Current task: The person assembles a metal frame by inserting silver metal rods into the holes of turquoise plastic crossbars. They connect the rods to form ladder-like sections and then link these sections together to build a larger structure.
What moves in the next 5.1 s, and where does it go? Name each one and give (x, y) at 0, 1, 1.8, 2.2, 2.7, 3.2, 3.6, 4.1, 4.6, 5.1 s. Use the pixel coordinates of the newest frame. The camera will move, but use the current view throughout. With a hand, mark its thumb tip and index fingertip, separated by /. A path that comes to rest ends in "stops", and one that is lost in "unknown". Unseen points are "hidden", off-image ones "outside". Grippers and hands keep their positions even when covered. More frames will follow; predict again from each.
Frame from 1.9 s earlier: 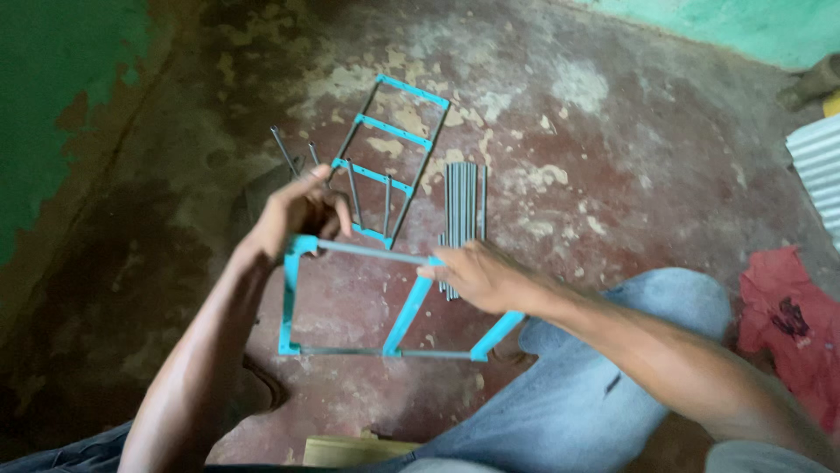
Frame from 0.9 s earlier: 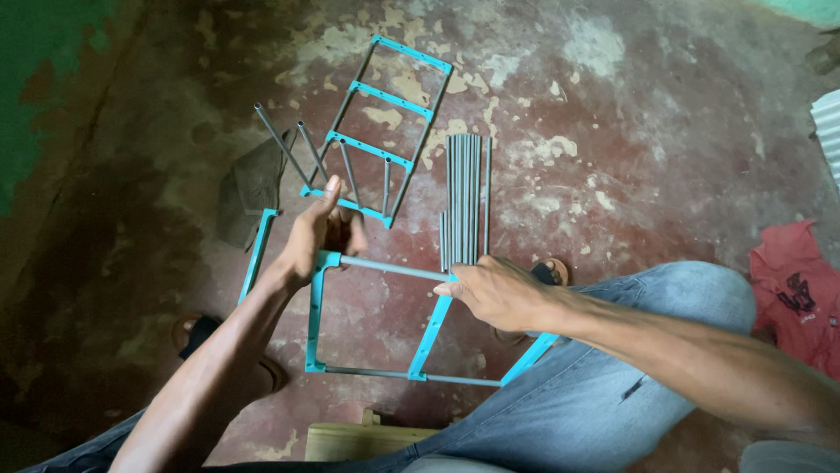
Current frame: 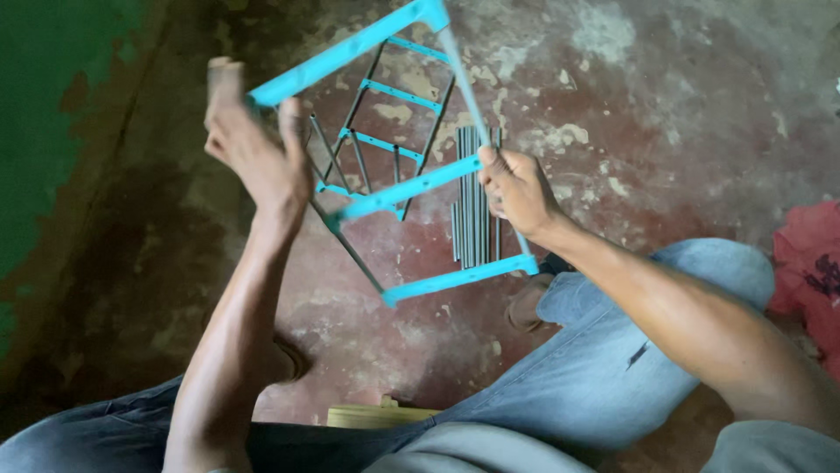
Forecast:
ladder-like frame with three turquoise crossbars: (404, 192) (431, 162) (409, 126) (443, 168) (410, 231) (408, 245) (399, 248) (376, 239) (368, 255) (327, 273)
left hand: (290, 104)/(239, 76) (340, 139)/(362, 157) (317, 128)/(343, 156) (356, 159)/(374, 193) (311, 131)/(335, 155) (313, 126)/(338, 151) (308, 129)/(334, 154) (281, 128)/(309, 152) (276, 131)/(298, 156) (270, 155)/(286, 180)
right hand: (488, 152)/(488, 184) (510, 141)/(504, 146) (482, 174)/(478, 176) (518, 142)/(514, 144) (483, 160)/(477, 167) (499, 138)/(486, 149) (487, 156)/(480, 156) (455, 188)/(450, 149) (444, 182)/(450, 142) (432, 210)/(430, 187)

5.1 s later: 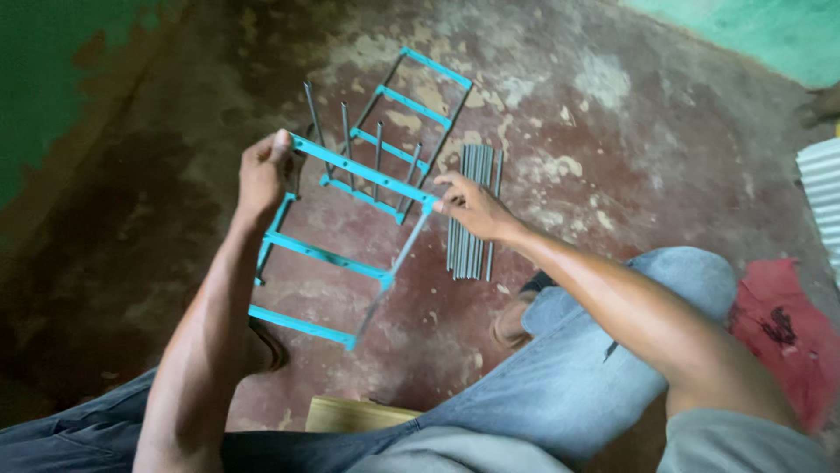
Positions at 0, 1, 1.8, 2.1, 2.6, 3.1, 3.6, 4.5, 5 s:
ladder-like frame with three turquoise crossbars: (328, 258) (340, 255) (327, 256) (337, 262) (390, 281) (396, 283) (372, 280) (300, 205) (317, 225)
short silver metal rod: (444, 231) (444, 231) (413, 264) (451, 154) (470, 117) (486, 134) (485, 154) (470, 201) (476, 214)
left hand: (283, 135)/(296, 162) (299, 147)/(303, 170) (298, 154)/(296, 177) (315, 157)/(321, 179) (400, 169)/(416, 181) (412, 183)/(432, 184) (422, 199)/(434, 197) (401, 215)/(407, 208) (410, 229)/(412, 224)
right hand: (437, 206)/(436, 184) (432, 259)/(436, 249) (409, 266)/(411, 270) (432, 164)/(433, 163) (435, 149)/(434, 150) (448, 162)/(448, 157) (446, 176)/(447, 175) (459, 217)/(463, 212) (452, 227)/(466, 229)

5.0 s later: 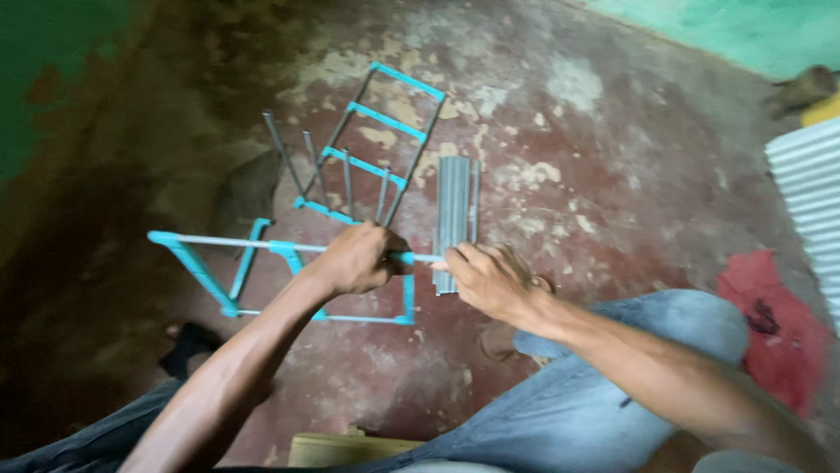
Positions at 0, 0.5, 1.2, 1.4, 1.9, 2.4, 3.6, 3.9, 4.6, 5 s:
ladder-like frame with three turquoise crossbars: (298, 271) (303, 276) (351, 299) (368, 292) (384, 274) (390, 271) (374, 311) (346, 296) (329, 298) (324, 297)
short silver metal rod: (470, 261) (475, 268) (440, 193) (338, 100) (297, 78) (292, 80) (236, 169) (201, 149) (209, 140) (222, 140)
left hand: (398, 269)/(400, 263) (400, 280)/(403, 271) (396, 235)/(397, 230) (336, 171)/(336, 188) (310, 163)/(322, 150) (307, 169)/(320, 161) (401, 218)/(387, 208) (372, 199)/(359, 193) (371, 212)/(366, 206) (373, 216)/(368, 212)
right hand: (443, 267)/(458, 267) (438, 270)/(446, 270) (452, 196)/(455, 188) (505, 146)/(518, 116) (472, 190)/(471, 159) (474, 187)/(482, 160) (424, 227)/(420, 202) (451, 198)/(454, 184) (432, 256)/(435, 252) (418, 265)/(422, 265)

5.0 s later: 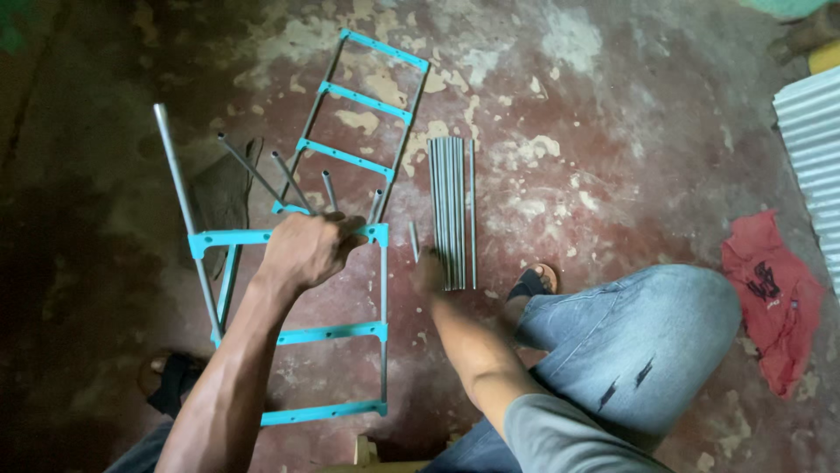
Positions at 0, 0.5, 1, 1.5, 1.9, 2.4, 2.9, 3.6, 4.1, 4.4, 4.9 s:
ladder-like frame with three turquoise crossbars: (315, 334) (303, 340) (322, 348) (348, 313) (349, 308) (340, 311) (332, 348) (209, 254) (282, 31) (206, 56) (169, 39)
short silver metal rod: (176, 168) (180, 159) (202, 152) (198, 145) (197, 143) (205, 144) (239, 150) (390, 52) (599, 48) (539, 80) (561, 64)
short silver metal rod: (416, 252) (387, 240) (472, 148) (466, 208) (460, 211) (455, 230) (447, 228) (473, 258) (504, 232) (429, 282) (402, 281)
left hand: (362, 239)/(355, 232) (356, 236)/(351, 231) (394, 256)/(384, 241) (414, 291)/(387, 255) (414, 289)/(385, 254) (418, 294)/(374, 269) (417, 317)/(373, 283) (414, 314)/(392, 267) (393, 217)/(386, 173) (344, 199)/(387, 163) (308, 203)/(338, 144)
right hand: (410, 261)/(414, 261) (380, 252)/(383, 258) (455, 183)/(458, 178) (441, 250)/(443, 238) (434, 252)/(438, 243) (431, 272)/(432, 271) (428, 283)/(424, 274) (452, 267)/(443, 271) (474, 226)/(465, 217) (415, 293)/(396, 259) (388, 298)/(392, 289)

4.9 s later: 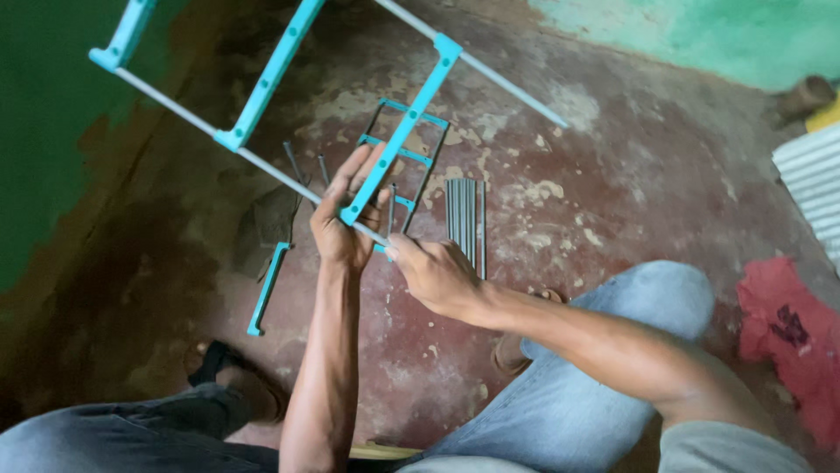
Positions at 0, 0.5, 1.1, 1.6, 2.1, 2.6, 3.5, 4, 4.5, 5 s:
ladder-like frame with three turquoise crossbars: (273, 68) (269, 71) (221, 126) (252, 83) (280, 74) (274, 84) (276, 85) (240, 212) (322, 241) (345, 249)
short silver metal rod: (513, 89) (523, 91) (426, 50) (485, 79) (520, 103) (489, 116) (504, 120) (264, 33) (233, 110) (257, 181)
short silver metal rod: (406, 250) (402, 258) (410, 231) (415, 254) (413, 266) (381, 270) (390, 280) (416, 175) (429, 163) (418, 203)
left hand: (341, 180)/(365, 147) (347, 197)/(372, 152) (334, 200)/(340, 147) (352, 207)/(372, 154) (361, 210)/(392, 168) (305, 185)/(326, 149) (332, 222)/(334, 201) (347, 207)/(334, 164) (466, 244)/(475, 260) (287, 230)/(266, 205)
right hand: (393, 254)/(397, 251) (392, 255)/(393, 258) (384, 230)/(392, 229) (380, 240)/(393, 251) (378, 244)/(397, 267) (374, 265)/(370, 271) (372, 263)/(375, 286) (419, 159)/(428, 159) (415, 173)/(412, 178) (405, 214)/(409, 219)

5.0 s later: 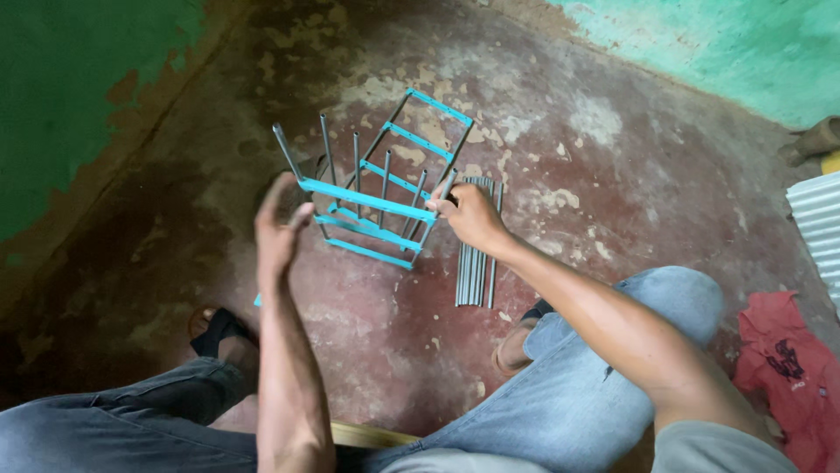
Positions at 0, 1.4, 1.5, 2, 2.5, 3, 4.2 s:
ladder-like frame with three turquoise crossbars: (367, 231) (365, 240) (362, 241) (384, 239) (372, 232) (381, 222) (373, 238)
short silver metal rod: (287, 154) (313, 188) (316, 188) (318, 186) (314, 182) (354, 167) (309, 172)
short silver metal rod: (445, 192) (462, 192) (465, 192) (467, 180) (464, 172) (483, 165) (463, 175)
turquoise plastic crossbar: (257, 300) (257, 300) (257, 300) (257, 300) (257, 300) (257, 300) (483, 183)
left hand: (311, 206)/(292, 179) (332, 216)/(329, 209) (332, 218)/(330, 209) (327, 215)/(327, 208) (330, 213)/(326, 203) (347, 195)/(351, 197) (327, 167)/(324, 152)
right hand: (431, 202)/(434, 207) (388, 223)/(392, 197) (364, 211)/(352, 167) (347, 240)/(331, 193) (343, 293)/(335, 289) (338, 317)/(329, 312) (494, 159)/(476, 154)

